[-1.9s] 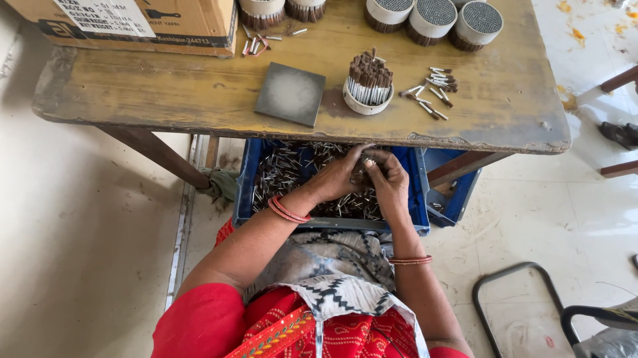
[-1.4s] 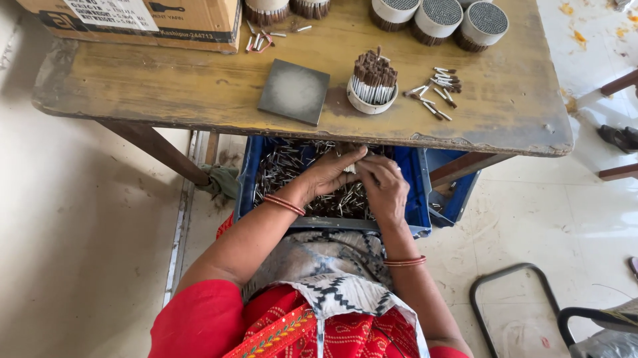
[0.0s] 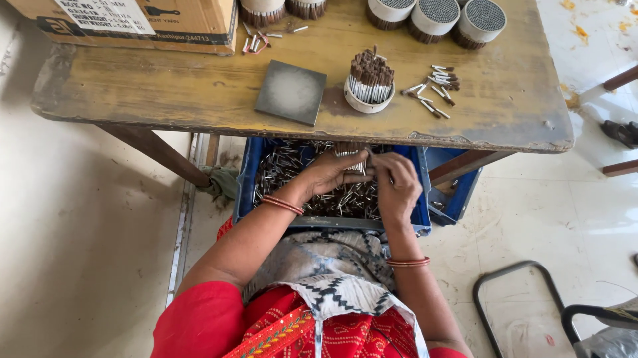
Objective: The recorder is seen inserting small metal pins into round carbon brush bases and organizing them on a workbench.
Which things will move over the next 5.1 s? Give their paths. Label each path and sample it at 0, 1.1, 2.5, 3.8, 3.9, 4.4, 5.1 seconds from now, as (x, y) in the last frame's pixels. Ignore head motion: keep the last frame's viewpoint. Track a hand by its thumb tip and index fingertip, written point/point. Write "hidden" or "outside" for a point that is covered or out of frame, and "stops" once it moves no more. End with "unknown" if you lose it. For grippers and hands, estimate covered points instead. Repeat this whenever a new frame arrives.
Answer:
aligned bundle of metal-ferruled brush tips: (352, 161) (348, 171) (348, 169) (376, 175) (375, 171) (377, 150) (369, 68)
left hand: (363, 161)/(369, 153) (354, 183)/(354, 170) (359, 178)/(361, 166) (367, 170)/(377, 153) (365, 164)/(368, 156) (228, 93)/(204, 51) (367, 108)/(348, 12)
right hand: (379, 162)/(378, 157) (348, 175)/(348, 165) (338, 188)/(342, 155) (375, 154)/(370, 152) (378, 148)/(367, 151) (380, 115)/(370, 130) (360, 87)/(357, 79)

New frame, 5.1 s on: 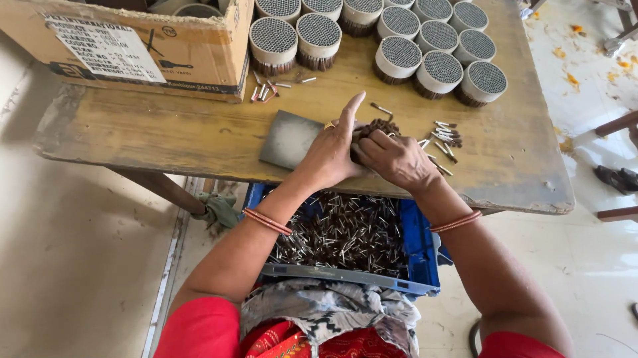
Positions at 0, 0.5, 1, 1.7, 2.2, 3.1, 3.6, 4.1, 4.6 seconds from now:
aligned bundle of metal-ferruled brush tips: (375, 135) (381, 148) stops
handful of loose metal-ferruled brush tips: hidden hidden hidden (336, 221) (336, 207) (340, 253) (351, 242) (347, 231) (355, 228)
left hand: (372, 176)/(357, 89) (306, 247)/(307, 245) (332, 213)/(306, 184) (330, 255)/(333, 197) (343, 206)/(343, 206) (351, 253)/(358, 258) (354, 228)/(358, 236) (356, 249)/(356, 229) (361, 244)/(353, 207)
right hand: (365, 154)/(362, 146) (372, 259)/(366, 257) (358, 230)/(354, 214) (341, 253)/(339, 195) (336, 224)/(344, 215) (332, 257)/(330, 253) (362, 239)/(360, 228) (361, 227)/(359, 219) (348, 243)/(354, 213)

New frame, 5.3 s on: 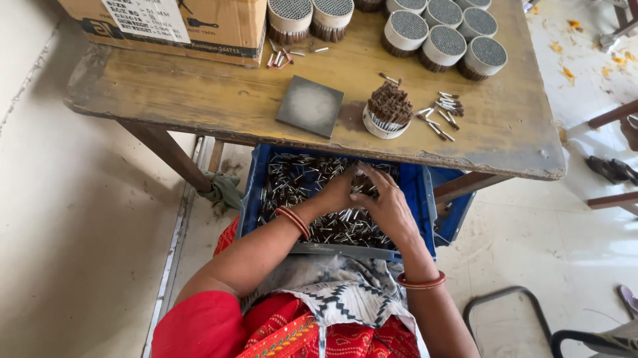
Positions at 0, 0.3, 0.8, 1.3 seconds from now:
handful of loose metal-ferruled brush tips: (364, 186) (361, 183) (356, 188) (350, 181)
left hand: (366, 205)/(361, 177) (367, 202)/(367, 191) (359, 204)/(360, 180) (357, 163)/(359, 167)
right hand: (355, 195)/(361, 167) (382, 183)/(381, 176) (356, 191)/(355, 179) (362, 196)/(353, 178)

